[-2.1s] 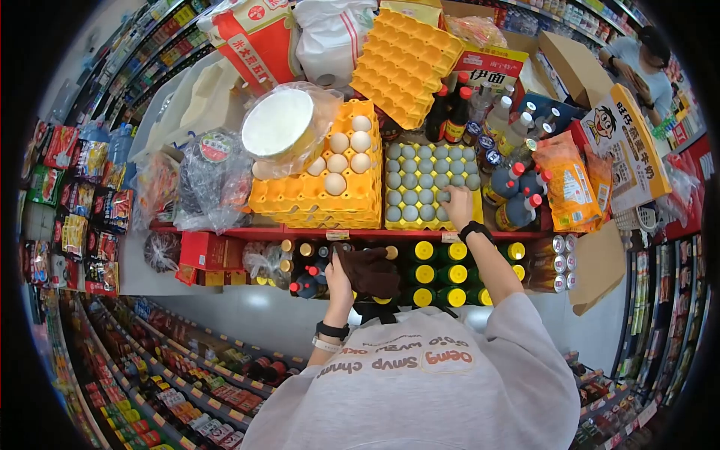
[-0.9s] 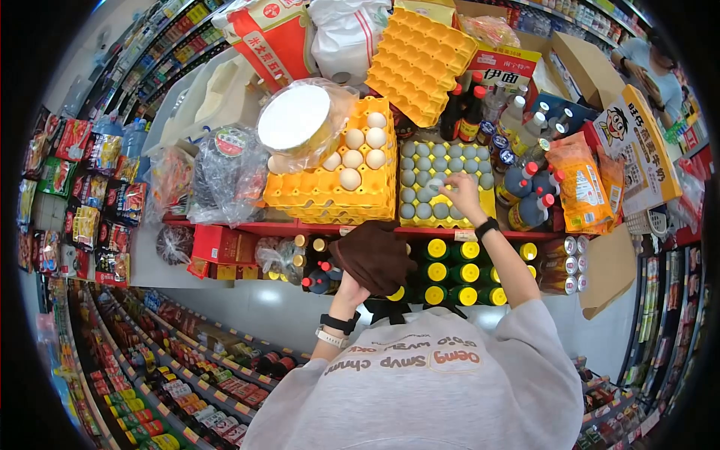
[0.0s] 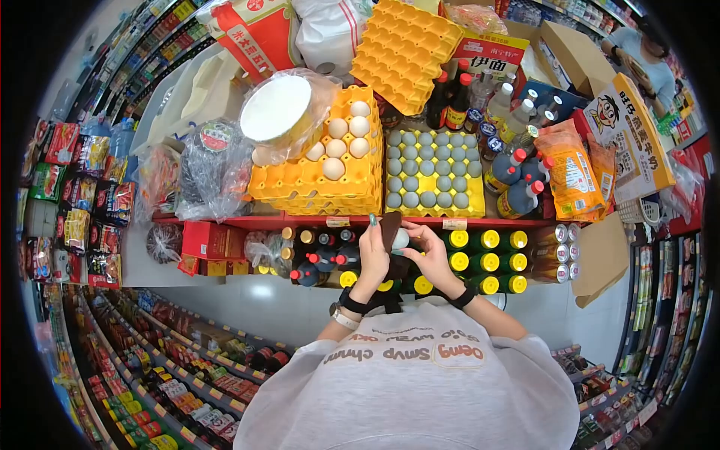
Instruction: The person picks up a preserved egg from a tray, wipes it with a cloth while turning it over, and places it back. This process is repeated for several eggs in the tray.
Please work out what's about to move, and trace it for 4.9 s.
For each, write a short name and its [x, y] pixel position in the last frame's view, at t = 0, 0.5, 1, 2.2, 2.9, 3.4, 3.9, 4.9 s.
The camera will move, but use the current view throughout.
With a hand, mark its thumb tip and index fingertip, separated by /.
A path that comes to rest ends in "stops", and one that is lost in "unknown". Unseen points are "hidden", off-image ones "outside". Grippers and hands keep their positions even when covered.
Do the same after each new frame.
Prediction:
dark brown cloth: [390, 237] [413, 251] [412, 256] [388, 239] [382, 249] [364, 259] [360, 256] [383, 226]
grey-green preserved egg: [399, 238] [424, 219] [424, 220] [412, 244] [415, 213] [425, 176] [428, 183] [428, 183]
grey-green preserved egg: [411, 183] [411, 183] [411, 183] [411, 183] [411, 183] [411, 183] [411, 183] [386, 231]
left hand: [376, 226]/[382, 222] [396, 245]/[402, 229] [393, 254]/[409, 244] [389, 237]/[397, 241] [366, 237]/[372, 232] [347, 249]/[352, 243] [341, 246]/[347, 239] [371, 226]/[381, 219]
right hand: [401, 250]/[405, 235] [432, 221]/[426, 207] [440, 205]/[415, 202] [408, 262]/[413, 213] [417, 226]/[413, 195] [425, 183]/[429, 168] [426, 185]/[427, 176] [390, 241]/[390, 221]

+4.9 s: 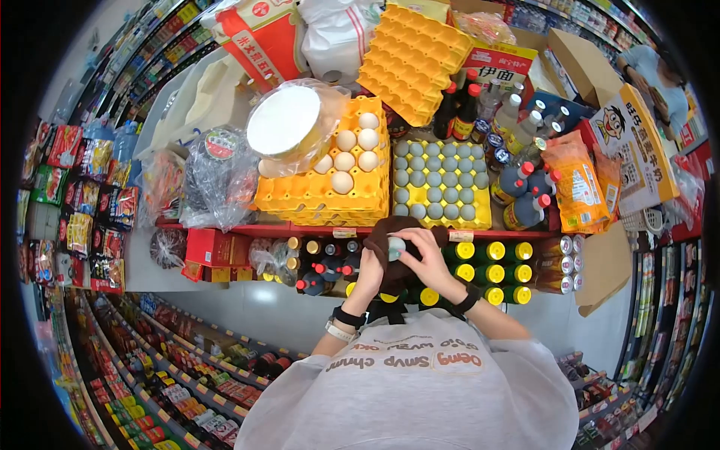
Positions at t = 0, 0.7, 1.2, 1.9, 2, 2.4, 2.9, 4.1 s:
dark brown cloth: [391, 240] [378, 260] [389, 264] [377, 261] [376, 261] [389, 254] [383, 261] [405, 279]
grey-green preserved egg: [395, 246] [400, 272] [427, 248] [397, 264] [398, 262] [413, 261] [401, 267] [420, 267]
left hand: [379, 240]/[389, 233] [380, 258]/[372, 239] [384, 252]/[390, 238] [371, 246]/[388, 244] [369, 245]/[386, 241] [390, 255]/[392, 243] [366, 250]/[378, 240] [396, 247]/[409, 244]
right hand: [398, 257]/[399, 237] [400, 289]/[402, 258] [427, 260]/[428, 231] [405, 280]/[402, 252] [407, 277]/[403, 250] [415, 272]/[418, 229] [411, 281]/[416, 242] [419, 285]/[416, 248]

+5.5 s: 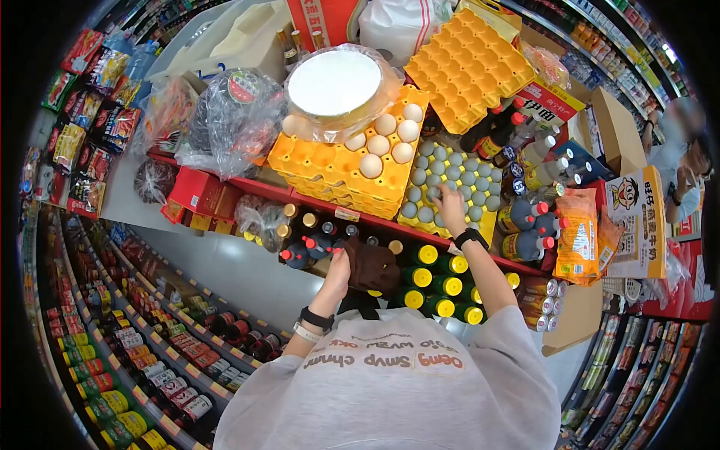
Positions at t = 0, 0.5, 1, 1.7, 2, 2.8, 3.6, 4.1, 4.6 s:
dark brown cloth: [371, 265] [371, 261] [372, 252] [391, 254] [399, 269] [390, 264] [385, 260] [395, 271] [400, 267]
grey-green preserved egg: [414, 193] [414, 193] [414, 193] [403, 251] [420, 259] [403, 268] [406, 263] stops
left hand: [351, 245]/[362, 243] [353, 239]/[364, 238] [353, 239]/[366, 234] [394, 244]/[399, 230] [390, 245]/[404, 239] [380, 248]/[387, 249] [386, 254]/[393, 246] [394, 252]/[404, 247] [403, 264]/[407, 253]
right hand: [435, 199]/[437, 187] [430, 202]/[434, 189] [422, 191]/[418, 177] [401, 268]/[411, 241] [413, 275]/[426, 250] [404, 286]/[415, 256] [412, 279]/[421, 258] [407, 281]/[415, 253] [410, 280]/[416, 252]

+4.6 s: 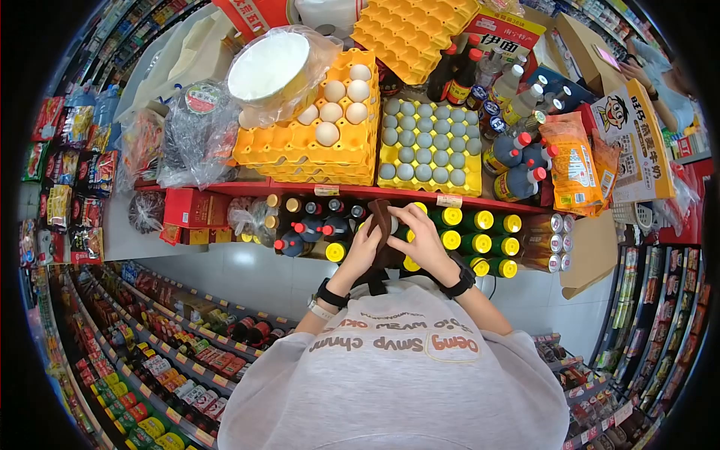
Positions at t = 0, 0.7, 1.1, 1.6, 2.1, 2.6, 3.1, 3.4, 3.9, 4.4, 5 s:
dark brown cloth: [381, 228] [354, 237] [347, 236] [352, 239] [354, 241] [360, 245] [376, 238] [364, 222] [323, 244] [377, 220] [369, 236]
grey-green preserved egg: [390, 224] [398, 169] [397, 147] [389, 153] stops
grey-green preserved egg: [474, 146] [474, 146] [474, 146] [474, 146] [474, 146] [474, 146] [474, 146] [474, 146] [474, 145] [392, 219] [380, 230]
left hand: [382, 224]/[387, 212] [333, 224]/[341, 214] [321, 229]/[328, 218] [324, 231]/[331, 222] [323, 230]/[331, 223] [333, 229]/[342, 225] [358, 219]/[366, 210] [334, 221]/[353, 211] [297, 245]/[318, 234] [374, 206]/[385, 200] [368, 219]/[387, 212]
right hand: [391, 239]/[391, 209] [395, 179]/[394, 156] [389, 157]/[394, 139] [386, 158]/[384, 140] [383, 158]/[393, 144] [433, 201]/[436, 192] [539, 198]/[539, 184] [469, 144]/[480, 128] [474, 148]/[478, 135] [386, 232]/[397, 207] [395, 242]/[389, 217]

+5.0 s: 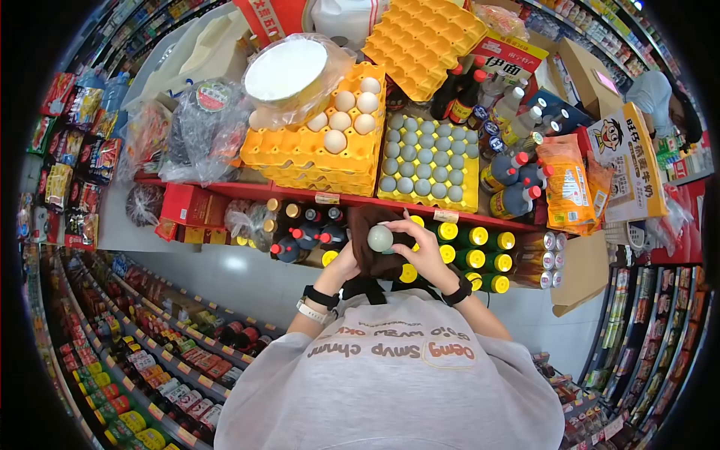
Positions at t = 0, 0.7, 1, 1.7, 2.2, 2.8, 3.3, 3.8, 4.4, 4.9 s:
dark brown cloth: [369, 243] [376, 241] [378, 243] [379, 242] [378, 247] [388, 236] [373, 242] [352, 250] [347, 249] [340, 238]
grey-green preserved egg: [380, 237] [389, 242] [391, 232] [397, 229] [393, 235] [409, 221] [397, 228] [469, 154] [472, 162] [472, 162]
left hand: [369, 226]/[387, 221] [376, 223]/[390, 221] [373, 218]/[391, 217] [380, 229]/[397, 231] [378, 226]/[390, 220] [390, 226]/[395, 212] [359, 214]/[369, 209] [322, 223]/[331, 218] [314, 228]/[325, 225] [315, 231]/[330, 223]
right hand: [394, 249]/[390, 224] [388, 254]/[393, 229] [392, 245]/[391, 219] [396, 241]/[406, 222] [392, 239]/[394, 212] [401, 237]/[404, 208] [399, 246]/[400, 202] [471, 160]/[470, 150] [477, 158]/[478, 149] [442, 160]/[447, 144]

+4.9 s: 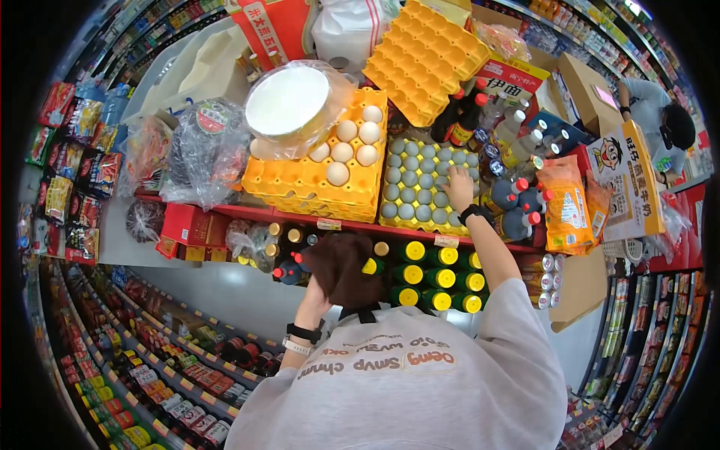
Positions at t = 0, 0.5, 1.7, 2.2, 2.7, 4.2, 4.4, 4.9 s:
dark brown cloth: [343, 268] [342, 260] [392, 270] [380, 268] [382, 255] [352, 271] [346, 272] [342, 269]
grey-green preserved egg: [442, 183] [438, 177] [401, 257] [387, 264] [385, 270] [447, 178] [442, 182] [440, 182]
left hand: [318, 261]/[332, 252] [313, 255]/[342, 248] [386, 247]/[400, 240] [374, 245]/[387, 241] [370, 245]/[385, 240] [329, 256]/[347, 252] [320, 259]/[336, 255] [313, 254]/[329, 250]
right hand: [443, 185]/[448, 170] [441, 182]/[442, 171] [409, 258]/[401, 236] [395, 275]/[390, 245] [392, 285]/[384, 254] [441, 176]/[440, 170] [440, 188]/[443, 173] [439, 184]/[440, 172]

